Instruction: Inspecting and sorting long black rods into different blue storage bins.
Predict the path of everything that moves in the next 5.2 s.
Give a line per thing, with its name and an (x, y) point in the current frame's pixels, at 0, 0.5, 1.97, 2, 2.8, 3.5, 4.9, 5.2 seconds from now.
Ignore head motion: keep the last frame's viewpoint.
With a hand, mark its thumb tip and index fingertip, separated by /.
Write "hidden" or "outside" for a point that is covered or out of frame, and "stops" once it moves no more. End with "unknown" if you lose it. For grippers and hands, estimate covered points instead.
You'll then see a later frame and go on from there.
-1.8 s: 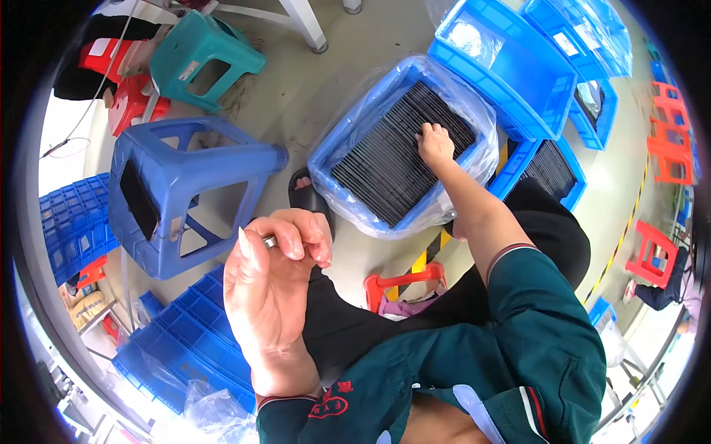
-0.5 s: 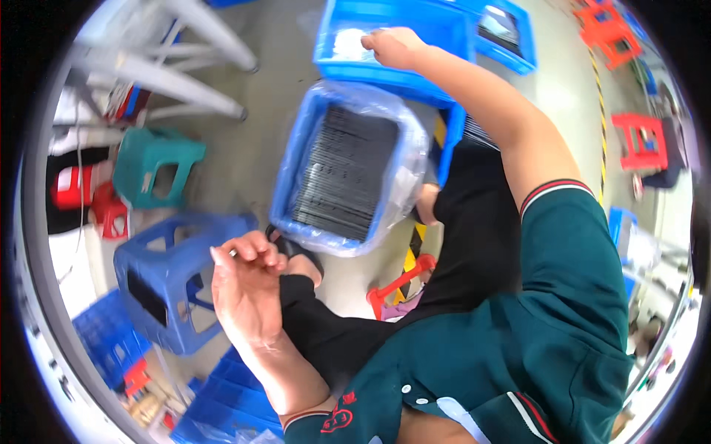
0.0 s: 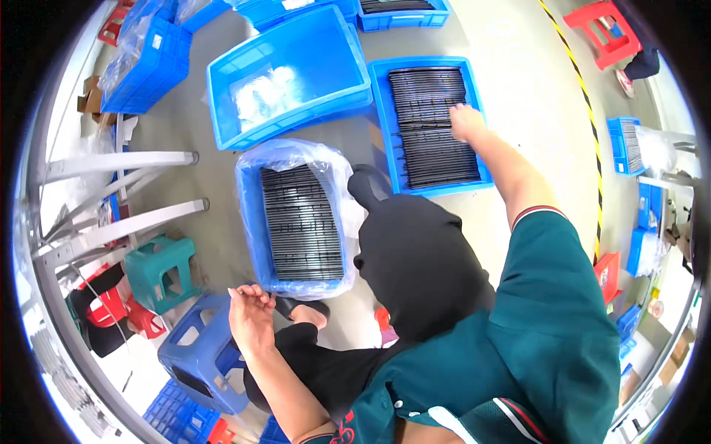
bunch of long black rods: hidden hidden (426, 137) (420, 133) (221, 326) (193, 284) (225, 316) (228, 318)
left hand: (230, 290)/(249, 294) (238, 277)/(255, 283) (216, 303)/(235, 303) (216, 303)/(235, 301) (181, 352)/(187, 341) (208, 325)/(230, 321) (187, 350)/(195, 341) (186, 348)/(192, 337)
right hand: (459, 123)/(456, 115) (442, 125)/(441, 120) (425, 149)/(432, 151) (419, 145)/(427, 147) (248, 339)/(250, 330) (205, 303)/(211, 296) (231, 330)/(235, 310) (242, 328)/(244, 311)

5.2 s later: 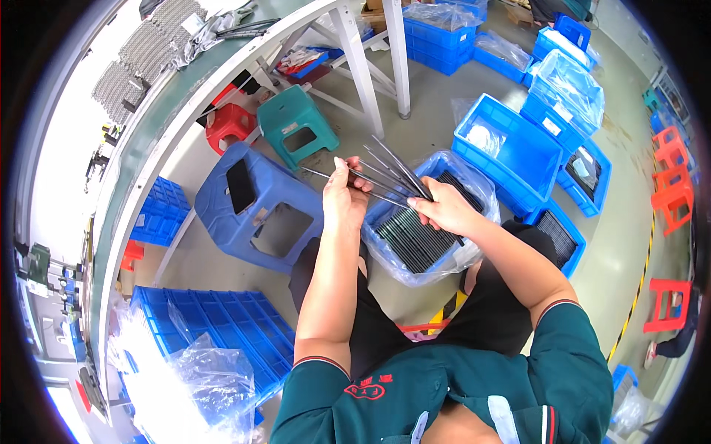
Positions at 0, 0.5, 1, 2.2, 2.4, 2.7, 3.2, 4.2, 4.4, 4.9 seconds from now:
bunch of long black rods: (409, 186) (424, 177) (461, 147) (425, 186) (424, 186) (426, 188) (436, 187) (417, 187) (402, 191) (404, 198)
left hand: (336, 158)/(354, 160) (396, 168)/(406, 183) (439, 207)/(435, 225) (351, 157)/(368, 163) (361, 158)/(377, 164) (406, 173)/(416, 185) (434, 197)/(436, 214) (396, 176)/(409, 188) (363, 162)/(378, 170) (363, 160)/(380, 165)
right hand: (412, 200)/(418, 198) (418, 180)/(424, 184) (449, 138)/(450, 153) (424, 197)/(425, 197) (423, 198)/(424, 199) (419, 186)/(421, 190) (430, 153)/(433, 164) (420, 168)/(424, 175) (424, 185)/(428, 186) (417, 197)/(426, 202)

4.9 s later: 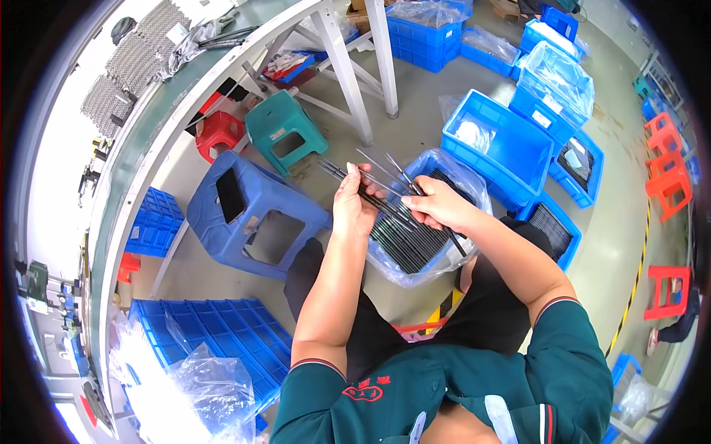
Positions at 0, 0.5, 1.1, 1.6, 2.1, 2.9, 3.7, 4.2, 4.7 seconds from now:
bunch of long black rods: (391, 200) (394, 198) (399, 197) (414, 200) (410, 216) (366, 205) (373, 204) (371, 201) (384, 201)
left hand: (348, 164)/(366, 168) (356, 161)/(371, 169) (378, 168)/(392, 182) (415, 192)/(421, 212) (403, 189)/(416, 204) (329, 162)/(349, 165) (346, 160)/(362, 167) (347, 161)/(358, 170) (377, 168)/(390, 183)
right hand: (405, 199)/(414, 203) (398, 195)/(406, 201) (394, 178)/(397, 189) (414, 146)/(420, 157) (408, 154)/(415, 166) (406, 198)/(412, 195) (401, 198)/(411, 205) (400, 201)/(407, 207) (404, 174)/(409, 181)

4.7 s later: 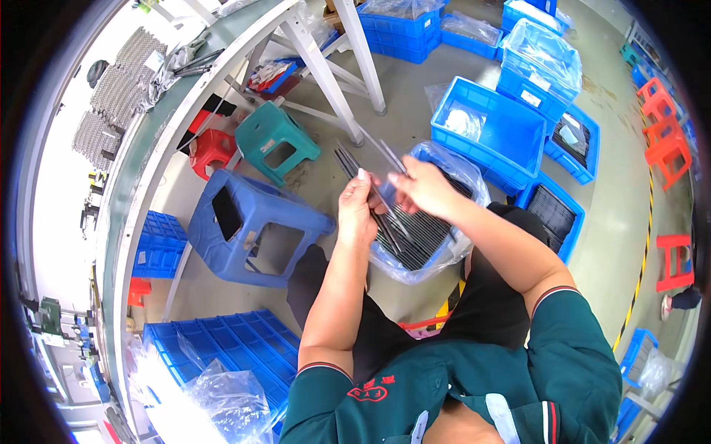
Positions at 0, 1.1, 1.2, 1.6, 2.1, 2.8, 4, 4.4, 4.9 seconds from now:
bunch of long black rods: (374, 202) (396, 217) (388, 212) (350, 205) (360, 206) (372, 206) (389, 212) (379, 211) (368, 205)
left hand: (364, 171)/(378, 183) (380, 183)/(397, 197) (373, 180)/(390, 194) (320, 171)/(339, 174) (331, 167)/(347, 171) (360, 172)/(377, 180) (379, 182)/(396, 193) (367, 180)/(385, 192) (350, 173)/(369, 176)
right hand: (392, 173)/(398, 179) (380, 172)/(391, 184) (385, 167)/(393, 179) (399, 195)/(392, 191) (395, 200)/(383, 194) (387, 191)/(377, 189) (389, 162)/(401, 172) (391, 165)/(391, 175) (389, 197)/(375, 174)

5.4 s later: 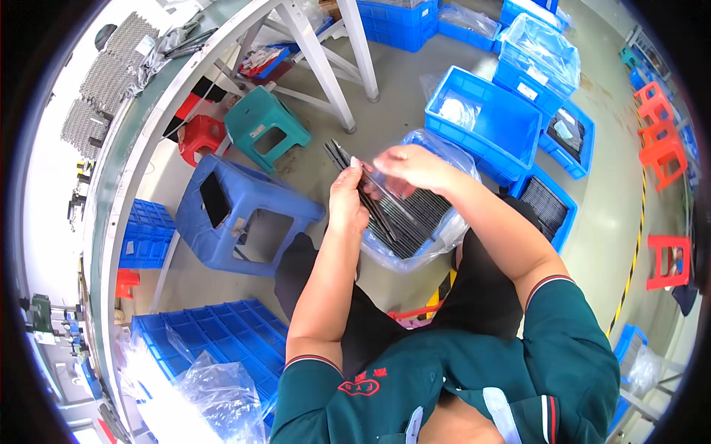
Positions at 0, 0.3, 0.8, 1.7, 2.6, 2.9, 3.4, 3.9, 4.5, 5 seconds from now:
bunch of long black rods: (364, 194) (386, 217) (389, 209) (410, 137) (431, 172) (439, 170) (439, 171) hidden hidden hidden
small metal tool: hidden hidden hidden (321, 171) (308, 187) (312, 185) (315, 187) (316, 186) (349, 170) (377, 166)
left hand: (357, 160)/(368, 171) (387, 172)/(397, 188) (390, 179)/(403, 196) (308, 166)/(331, 172) (285, 179)/(322, 194) (297, 174)/(325, 197) (298, 176)/(327, 198) (293, 177)/(326, 196) (334, 161)/(358, 176) (368, 156)/(382, 172)
right hand: (375, 163)/(372, 168) (377, 150)/(380, 165) (424, 103)/(425, 120) (393, 104)/(404, 119) (415, 183)/(426, 178) (431, 182)/(436, 178) (406, 176)/(403, 170) (408, 177)/(406, 177) (488, 163)/(485, 162) (549, 246)/(551, 243)

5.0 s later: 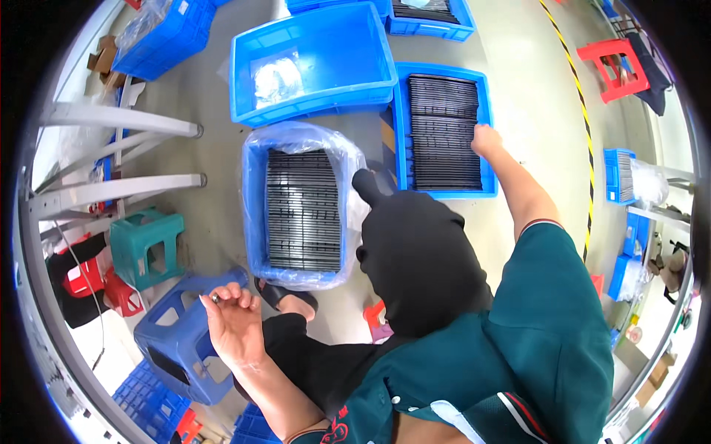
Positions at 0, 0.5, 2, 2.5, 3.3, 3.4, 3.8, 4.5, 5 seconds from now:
bunch of long black rods: hidden hidden (440, 139) (215, 229) (228, 286) (226, 281) (216, 256) (216, 217) (212, 252)
small metal tool: (214, 297) (221, 275) (195, 308) (180, 310) hidden hidden hidden hidden hidden
left hand: (200, 299)/(224, 298) (209, 275)/(226, 277) (185, 312)/(204, 305) (173, 314)/(188, 305) (179, 302)/(196, 292) (196, 295)/(216, 286) (216, 299)/(242, 297) (234, 300)/(272, 287) (227, 286)/(256, 292)
right hand: (478, 139)/(478, 133) (461, 109)/(461, 99) (429, 140)/(436, 142) (239, 259)/(253, 245) (237, 308)/(252, 300) (229, 303)/(239, 293) (202, 272)/(207, 259) (200, 224)/(226, 222) (212, 279)/(227, 269)

